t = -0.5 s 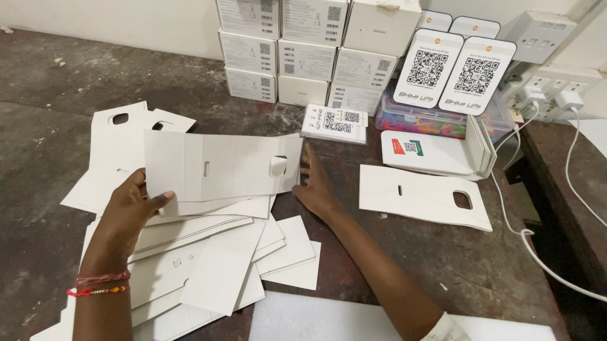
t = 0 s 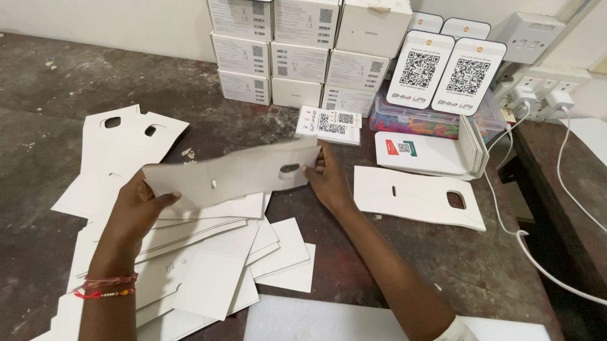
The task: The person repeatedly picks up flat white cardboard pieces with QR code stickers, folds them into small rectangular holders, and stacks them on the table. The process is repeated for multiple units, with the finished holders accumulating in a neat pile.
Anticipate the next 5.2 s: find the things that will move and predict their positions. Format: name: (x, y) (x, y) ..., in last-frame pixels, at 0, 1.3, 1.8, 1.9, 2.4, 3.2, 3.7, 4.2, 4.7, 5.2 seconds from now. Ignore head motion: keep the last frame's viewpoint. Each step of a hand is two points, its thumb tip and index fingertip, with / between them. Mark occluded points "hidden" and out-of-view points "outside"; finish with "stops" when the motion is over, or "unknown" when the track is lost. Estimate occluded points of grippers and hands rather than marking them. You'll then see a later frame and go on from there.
white die-cut cardboard sheet with hole and slot: (232, 177) (319, 110) (301, 149) (303, 150) (300, 153) (295, 169) (287, 126) (337, 152) (361, 200) (409, 183)
left hand: (179, 195)/(175, 177) (256, 193)/(223, 168) (292, 185)/(277, 167) (292, 188)/(278, 172) (297, 188)/(282, 179) (294, 199)/(278, 205) (298, 183)/(293, 165) (293, 195)/(297, 179) (315, 204)/(317, 202) (357, 192)/(358, 167)
right hand: (303, 167)/(309, 144) (327, 138)/(327, 128) (315, 164)/(324, 142) (317, 164)/(323, 147) (326, 163)/(336, 139) (337, 174)/(330, 162) (336, 169)/(334, 155) (394, 161)/(366, 122) (419, 210)/(406, 182) (454, 212)/(457, 182)

